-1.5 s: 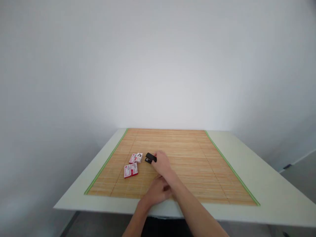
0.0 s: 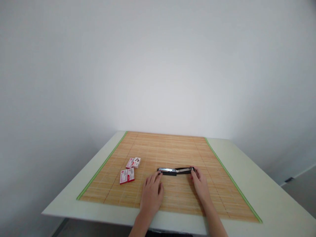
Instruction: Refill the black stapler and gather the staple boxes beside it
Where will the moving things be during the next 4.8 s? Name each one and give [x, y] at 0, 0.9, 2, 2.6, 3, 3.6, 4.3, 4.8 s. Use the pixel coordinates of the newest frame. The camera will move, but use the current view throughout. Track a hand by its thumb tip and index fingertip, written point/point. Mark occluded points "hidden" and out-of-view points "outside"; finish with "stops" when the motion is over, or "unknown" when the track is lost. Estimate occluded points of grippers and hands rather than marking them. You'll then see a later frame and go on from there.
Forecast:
red and white staple box: [130, 174] [164, 189] [169, 189] [167, 189] [163, 188] [171, 189] [170, 190] [168, 188]
left hand: [160, 184]/[164, 174] [161, 196]/[166, 184] [165, 196]/[163, 185] [162, 195]/[161, 186] [162, 195]/[162, 185] [162, 195]/[161, 184] [164, 191]/[161, 183] [163, 180]/[162, 174]
right hand: [193, 170]/[191, 167] [193, 175]/[196, 171] [174, 191]/[174, 183] [170, 189]/[167, 188] [167, 190]/[167, 190] [178, 191]/[177, 188] [174, 196]/[173, 185] [168, 189]/[168, 187]

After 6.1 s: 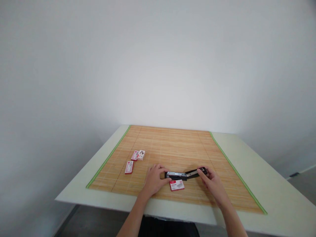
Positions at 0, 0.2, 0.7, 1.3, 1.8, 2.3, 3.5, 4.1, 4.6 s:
black stapler: [186, 175] [185, 175] [173, 172] [170, 173] [183, 170] [185, 175] [180, 175] stops
red and white staple box: [177, 185] [177, 185] [177, 185] [177, 185] [177, 185] [166, 178] [174, 181] stops
red and white staple box: [129, 167] [129, 167] [129, 167] [129, 167] [129, 167] [129, 167] [129, 167] [140, 172] [172, 179]
left hand: [172, 179]/[170, 172] [172, 178]/[171, 172] [172, 180]/[170, 172] [172, 179]/[170, 173] [171, 178]/[172, 170] [172, 183]/[167, 171] [175, 192]/[169, 167] [144, 177]/[143, 164] [177, 191]/[176, 172]
right hand: [200, 170]/[198, 169] [196, 168]/[196, 168] [173, 171]/[175, 170] [172, 176]/[172, 174] [181, 170]/[180, 165] [187, 172]/[185, 168] [184, 174]/[184, 169] [184, 174]/[182, 170] [182, 176]/[180, 171]

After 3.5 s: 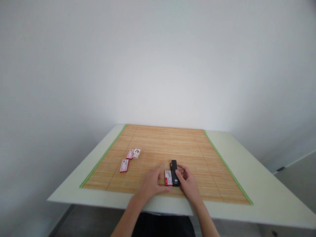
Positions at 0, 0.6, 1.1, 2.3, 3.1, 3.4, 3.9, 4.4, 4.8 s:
red and white staple box: [124, 165] [135, 170] [166, 176] [168, 178] hidden hidden hidden hidden hidden
red and white staple box: [130, 154] [130, 154] [130, 154] [127, 159] [168, 177] stops
small white box with picture: [137, 153] [137, 153] [137, 153] [137, 153] [137, 153] [137, 153] [142, 156] [168, 163] [168, 164]
left hand: [169, 189]/[164, 164] [139, 175]/[138, 162] [171, 188]/[171, 169] [130, 161]/[130, 153] [169, 187]/[172, 172] [170, 185]/[170, 166] [142, 155]/[142, 153] [167, 161]/[166, 160] [166, 162]/[166, 158]
right hand: [178, 171]/[178, 166] [178, 171]/[177, 168] [176, 173]/[175, 168] [181, 169]/[179, 165] [178, 172]/[175, 167] [179, 171]/[176, 166] [179, 171]/[176, 167] [177, 172]/[176, 167] [171, 191]/[177, 172]

